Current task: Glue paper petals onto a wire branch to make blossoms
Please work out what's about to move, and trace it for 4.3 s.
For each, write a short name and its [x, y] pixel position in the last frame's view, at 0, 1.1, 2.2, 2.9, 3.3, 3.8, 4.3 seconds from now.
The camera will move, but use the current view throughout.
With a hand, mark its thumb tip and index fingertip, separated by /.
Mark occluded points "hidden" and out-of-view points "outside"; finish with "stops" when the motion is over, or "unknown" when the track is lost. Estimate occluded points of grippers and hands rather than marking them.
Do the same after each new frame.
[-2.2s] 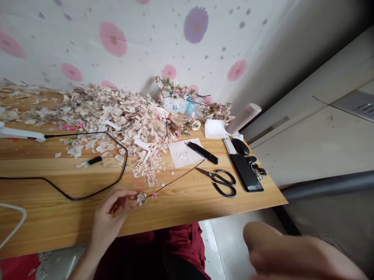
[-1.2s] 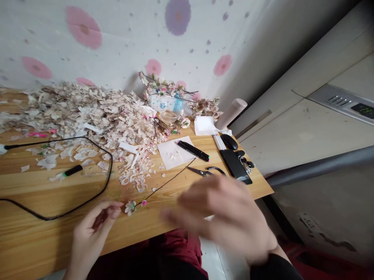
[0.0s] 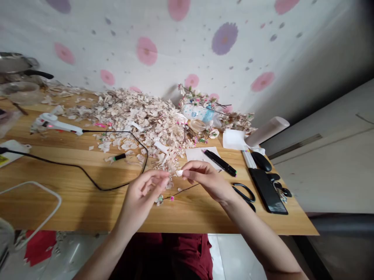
white hot glue gun: [58, 124] [45, 125] [99, 145] [126, 147] [133, 148] [142, 148] [148, 148]
small white paper petal: [179, 173] [68, 206] [66, 138] [85, 147] [82, 147] [82, 148] [83, 150]
left hand: [166, 180]/[166, 178] [62, 208]/[70, 204] [53, 141]/[73, 145] [75, 145]/[88, 146] [72, 146]/[84, 146] [72, 147]/[85, 147] [71, 150]/[87, 150]
right hand: [183, 173]/[181, 176] [59, 134]/[59, 131] [141, 150]/[130, 144] [146, 154]/[140, 147] [148, 152]/[143, 147] [150, 152]/[147, 146] [151, 153]/[148, 148]

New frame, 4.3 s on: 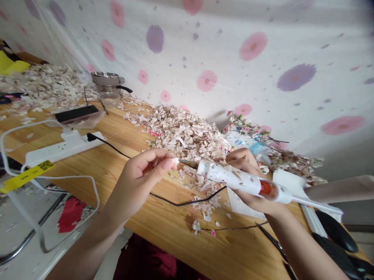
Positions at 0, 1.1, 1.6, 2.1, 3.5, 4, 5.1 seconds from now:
wire branch with blossoms: [229, 229] [229, 229] [229, 229] [229, 229] [229, 229] [264, 261] [302, 257]
white hot glue gun: [237, 179] [219, 136] [158, 130] [131, 127] stops
small white paper petal: [176, 161] [140, 166] [127, 194] [133, 184] [250, 217] [245, 219] [247, 250]
left hand: [172, 160]/[174, 161] [138, 166]/[140, 167] [125, 195]/[128, 194] [133, 183]/[135, 187] [210, 230]/[206, 225] [211, 239]/[209, 243] [232, 251]/[226, 253]
right hand: [224, 180]/[220, 174] [210, 147]/[210, 144] unknown

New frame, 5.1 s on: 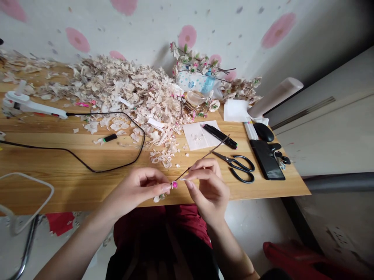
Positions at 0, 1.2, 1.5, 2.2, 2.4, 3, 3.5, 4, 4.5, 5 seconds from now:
small white paper petal: [181, 180] [178, 183] [175, 185] [176, 189] [174, 188] [174, 190] [173, 193] [174, 196] [174, 196] [166, 177]
left hand: [173, 186]/[171, 189] [170, 188]/[168, 191] [168, 188]/[167, 192] [160, 190]/[164, 197] [159, 190]/[163, 195] [161, 191]/[165, 198] [159, 193]/[164, 201] [162, 195]/[165, 202] [160, 197]/[163, 204] [161, 186]/[159, 193]
right hand: [185, 179]/[184, 180] [182, 183]/[179, 181] [185, 193]/[184, 185] [186, 188]/[181, 188] [184, 187]/[179, 187] [185, 189]/[178, 190] [187, 193]/[178, 191] [189, 195]/[178, 194] [188, 196]/[178, 192] [190, 177]/[181, 174]

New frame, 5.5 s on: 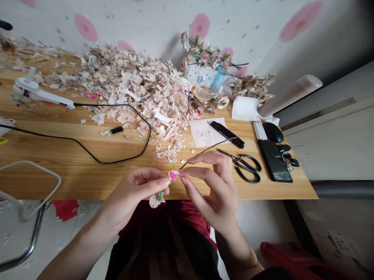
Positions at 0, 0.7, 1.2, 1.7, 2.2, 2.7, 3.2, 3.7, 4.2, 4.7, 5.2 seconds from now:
wire branch with blossoms: [191, 159] [191, 159] [192, 163] [196, 167] [200, 168] [205, 188] [205, 186] [198, 184] [191, 164] [191, 168] [175, 145]
small white paper petal: [176, 173] [177, 174] [179, 177] [181, 187] [182, 192] [185, 203] [187, 205] [183, 199] [173, 183] [170, 186] [152, 171]
left hand: [172, 179]/[169, 187] [174, 179]/[172, 186] [175, 183]/[172, 187] [173, 191]/[171, 196] [174, 194]/[172, 201] [177, 203]/[174, 211] [178, 210]/[176, 216] [174, 202]/[173, 207] [170, 189]/[168, 192] [167, 194]/[164, 197] [152, 180]/[148, 175]
right hand: [185, 174]/[181, 173] [188, 178]/[181, 176] [191, 178]/[186, 175] [193, 179]/[189, 181] [192, 187]/[188, 193] [201, 203]/[189, 205] [203, 206]/[191, 208] [206, 197]/[199, 197] [187, 191]/[183, 182] [180, 194]/[185, 195] [214, 174]/[210, 169]

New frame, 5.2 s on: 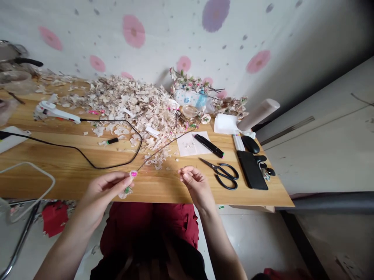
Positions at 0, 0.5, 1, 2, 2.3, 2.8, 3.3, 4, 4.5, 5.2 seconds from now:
wire branch with blossoms: [155, 152] [174, 162] [172, 142] [174, 138] [180, 138] [174, 143] [166, 147] [150, 122] [157, 148] [171, 170]
small white paper petal: [135, 172] [153, 177] [154, 155] [154, 150] [160, 151] [158, 157] [150, 161] [117, 148] [126, 164] [147, 168]
left hand: [134, 178]/[132, 176] [153, 182]/[152, 182] [154, 159]/[154, 160] [154, 156]/[153, 162] [162, 157]/[160, 161] [157, 161]/[156, 163] [148, 164]/[150, 167] [119, 153]/[120, 161] [126, 168]/[125, 174] [147, 171]/[144, 178]
right hand: [183, 175]/[184, 172] [179, 178]/[183, 179] [164, 158]/[162, 160] [163, 162]/[166, 166] [178, 157]/[173, 159] [165, 159]/[166, 164] [151, 162]/[152, 163] [204, 145]/[209, 144] [161, 152]/[161, 154] [223, 153]/[219, 154]

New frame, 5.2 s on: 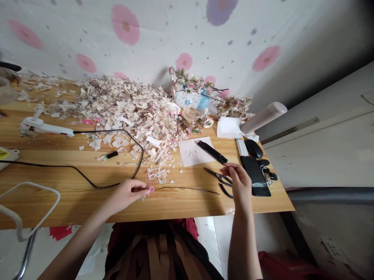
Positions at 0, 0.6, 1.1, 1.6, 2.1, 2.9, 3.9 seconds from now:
small white paper petal: hidden hidden hidden hidden hidden [194, 154] [170, 178]
left hand: [152, 190]/[150, 198] [141, 187]/[141, 187] [174, 177]/[174, 181] [144, 163]/[144, 161] [152, 168]/[152, 164] [147, 171]/[148, 171] [167, 176]/[170, 174]
right hand: [229, 166]/[225, 166] [188, 167]/[187, 165] [170, 178]/[173, 166] [237, 167]/[239, 165] [202, 156]/[198, 156] [194, 156]/[190, 153] [169, 177]/[172, 180]

